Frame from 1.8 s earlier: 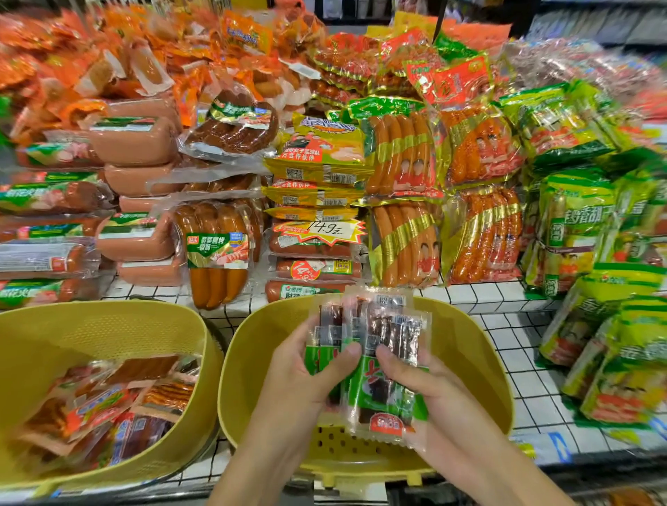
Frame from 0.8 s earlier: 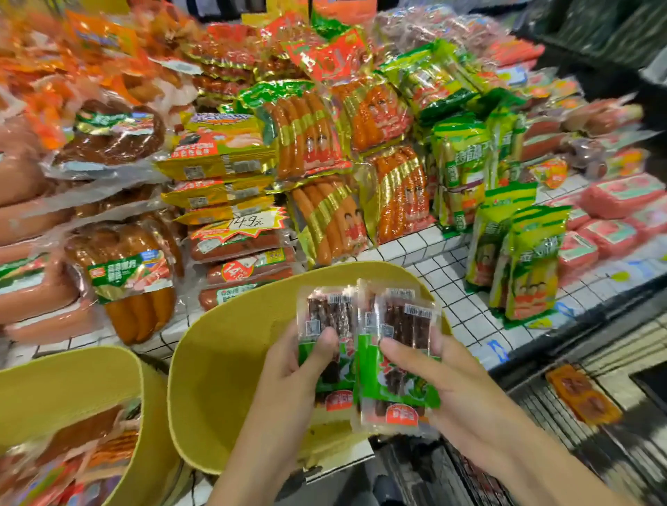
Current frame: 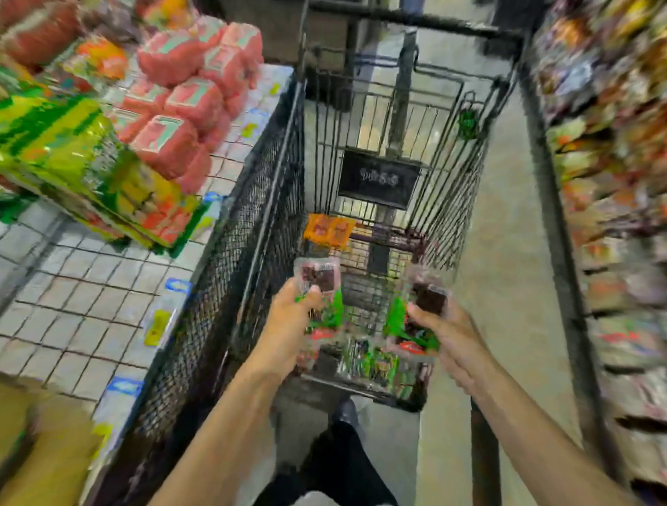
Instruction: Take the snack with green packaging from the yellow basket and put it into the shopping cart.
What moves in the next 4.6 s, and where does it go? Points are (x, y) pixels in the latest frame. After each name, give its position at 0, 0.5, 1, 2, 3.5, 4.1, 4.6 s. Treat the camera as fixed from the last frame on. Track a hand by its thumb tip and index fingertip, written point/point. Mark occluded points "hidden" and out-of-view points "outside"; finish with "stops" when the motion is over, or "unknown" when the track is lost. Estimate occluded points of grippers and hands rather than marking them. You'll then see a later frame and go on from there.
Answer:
green snack packets: (320, 299) (334, 332) (359, 351) (359, 350) (358, 353) (339, 346) hidden
green snack packets: (419, 311) (394, 339) (392, 359) (379, 355) (380, 361) (369, 358) hidden
left hand: (318, 289)/(328, 279) (334, 326)/(326, 326) (356, 355)/(356, 344) (356, 348)/(356, 315) (359, 342)/(361, 322) (257, 375)/(254, 355) outside
right hand: (404, 312)/(409, 300) (390, 338)/(394, 332) (394, 360)/(402, 353) (371, 358)/(382, 324) (378, 354)/(378, 335) (357, 328)/(342, 312) outside

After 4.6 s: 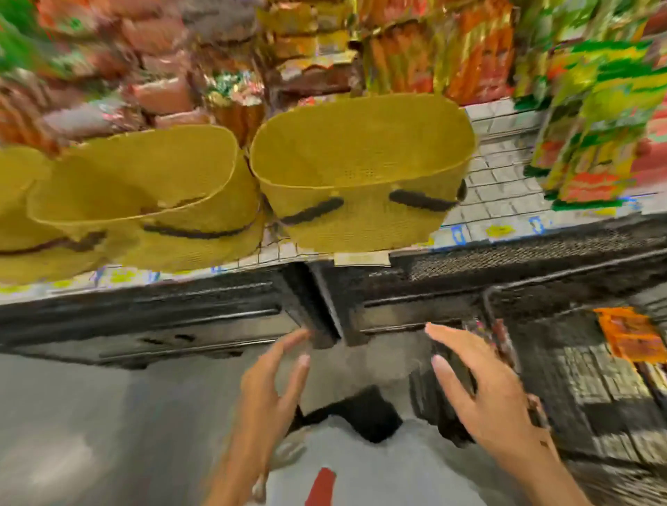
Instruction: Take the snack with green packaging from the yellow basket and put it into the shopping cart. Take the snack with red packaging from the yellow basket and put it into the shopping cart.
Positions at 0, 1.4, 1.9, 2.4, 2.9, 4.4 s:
red snack packet stack: hidden (159, 196) (119, 187) (12, 159) (20, 170) (17, 172)
left hand: (307, 358)/(311, 335) (20, 167)/(40, 157) (44, 182)/(61, 176) outside/(45, 139) (15, 156)/(40, 148) (18, 166)/(40, 149)
right hand: (437, 357)/(426, 333) (166, 214)/(157, 197) (128, 169)/(131, 181) (16, 180)/(21, 169) (186, 201)/(190, 201) (172, 235)/(183, 201)

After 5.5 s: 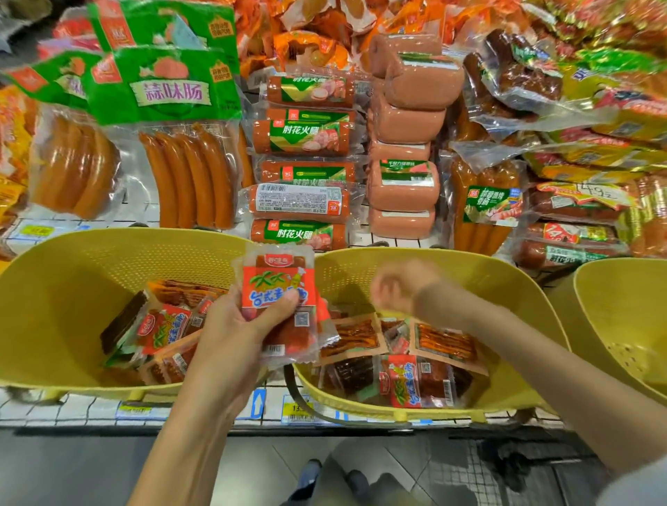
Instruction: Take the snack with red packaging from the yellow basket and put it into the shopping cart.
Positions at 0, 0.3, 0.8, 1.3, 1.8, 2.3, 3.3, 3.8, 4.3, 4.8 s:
red snack packet stack: (280, 303) (293, 301) (301, 292) (321, 302) (267, 293) (268, 294) (267, 295) (276, 294) (300, 296) (283, 291)
red snack packet: (419, 382) (418, 383) (383, 294) (325, 300) hidden hidden hidden hidden hidden hidden
red snack packet: hidden hidden hidden hidden hidden (336, 329) (339, 317) (399, 277) (309, 303) hidden
orange snack packet: (351, 337) (351, 337) (350, 338) (348, 339) (347, 340) (387, 374) stops
left hand: (298, 298)/(295, 278) (310, 296)/(308, 281) (325, 288)/(316, 274) (311, 256)/(347, 265) (288, 300)/(282, 277) (292, 295)/(289, 274) (291, 298)/(286, 279) (297, 298)/(292, 277) (320, 293)/(318, 284) (303, 293)/(300, 278)
right hand: (378, 296)/(373, 301) (403, 377)/(389, 347) (396, 273)/(397, 277) (337, 280)/(345, 275) (363, 338)/(358, 318) (416, 378)/(376, 357) (364, 307)/(367, 328) (423, 252)/(421, 275) (334, 249)/(343, 279) (379, 305)/(394, 310)

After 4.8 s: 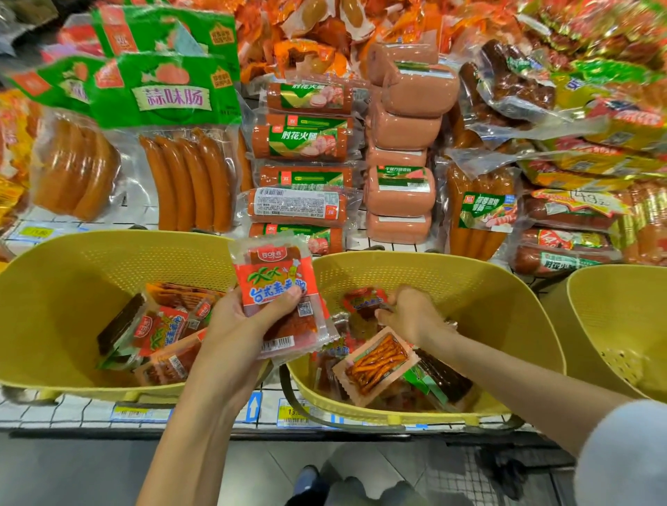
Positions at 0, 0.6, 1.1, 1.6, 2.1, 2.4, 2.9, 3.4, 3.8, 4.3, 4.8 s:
red snack packet stack: (279, 294) (283, 292) (317, 305) (343, 308) (327, 305) (337, 307) (334, 302) (345, 321) (482, 396) outside outside
red snack packets: (366, 308) (370, 266) (338, 305) (377, 314) (393, 310) (405, 316) (395, 336) (444, 345) (622, 467) outside outside
left hand: (299, 296)/(296, 281) (304, 291)/(301, 278) (336, 296)/(343, 286) (345, 288)/(366, 277) (337, 291)/(343, 274) (341, 292)/(355, 277) (351, 284)/(341, 259) (368, 314)/(357, 284) (507, 405)/(497, 352) outside outside
right hand: (376, 309)/(390, 314) (388, 268)/(386, 280) (349, 293)/(355, 285) (364, 303)/(340, 283) (376, 311)/(356, 287) (383, 318)/(365, 288) (375, 340)/(358, 309) (423, 344)/(400, 312) (608, 459)/(562, 412) outside outside

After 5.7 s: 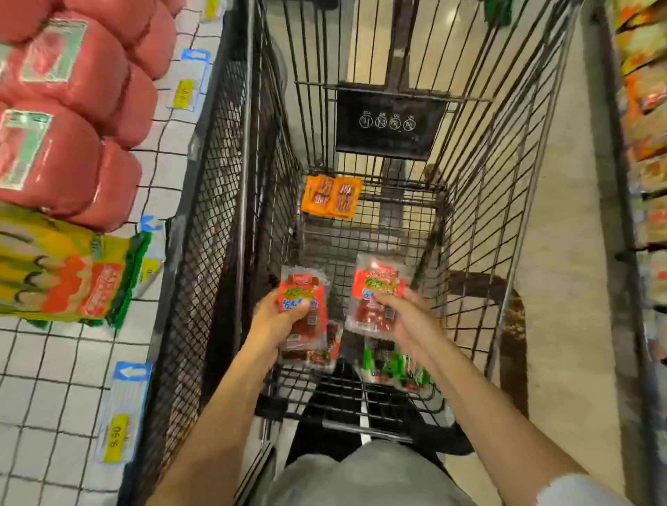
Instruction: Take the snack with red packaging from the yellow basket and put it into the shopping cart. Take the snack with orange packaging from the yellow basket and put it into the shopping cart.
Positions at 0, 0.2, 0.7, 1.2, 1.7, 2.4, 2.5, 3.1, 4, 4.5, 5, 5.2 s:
red snack packet stack: (303, 307) (298, 339) (299, 344) (299, 343) (305, 350) (306, 344) (303, 344) (290, 339) (290, 339) hidden hidden hidden
red snack packets: (376, 296) (354, 328) (324, 345) (325, 348) (322, 349) (320, 348) (320, 348) (320, 348) (320, 348) hidden hidden hidden
left hand: (310, 303)/(305, 292) (304, 335)/(306, 328) (295, 342)/(294, 336) (295, 344)/(277, 322) (293, 349)/(300, 305) (300, 329)/(302, 298) (299, 327)/(300, 303) outside unknown
right hand: (370, 297)/(372, 283) (348, 329)/(345, 317) (326, 344)/(328, 333) (327, 341)/(341, 314) (323, 344)/(333, 314) (323, 335)/(331, 306) (322, 329)/(323, 302) outside unknown

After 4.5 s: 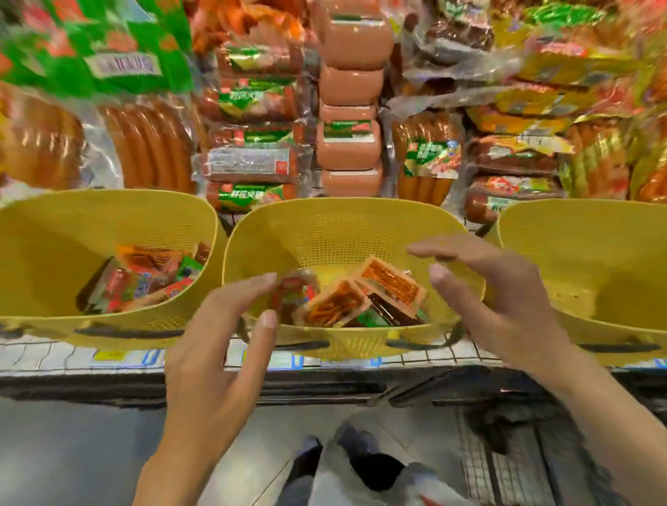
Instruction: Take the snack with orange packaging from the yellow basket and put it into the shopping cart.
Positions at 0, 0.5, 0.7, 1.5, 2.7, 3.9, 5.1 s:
orange snack packets: (391, 284) (379, 277) (370, 273) (231, 217) (253, 214) (265, 190) (183, 200)
orange snack packet: (336, 305) (336, 305) (336, 305) (336, 305) (261, 227) (276, 203) (198, 216)
left hand: (270, 310)/(277, 279) (263, 277)/(256, 261) (258, 277)/(254, 263) (237, 198)/(261, 192) (267, 201)/(274, 198) (282, 177)/(288, 178) (198, 185)/(211, 179)
right hand: (422, 264)/(408, 249) (361, 286)/(379, 276) (369, 278)/(381, 278) (328, 282)/(316, 261) (264, 226)/(290, 244) (292, 204)/(305, 214) (330, 308)/(309, 296)

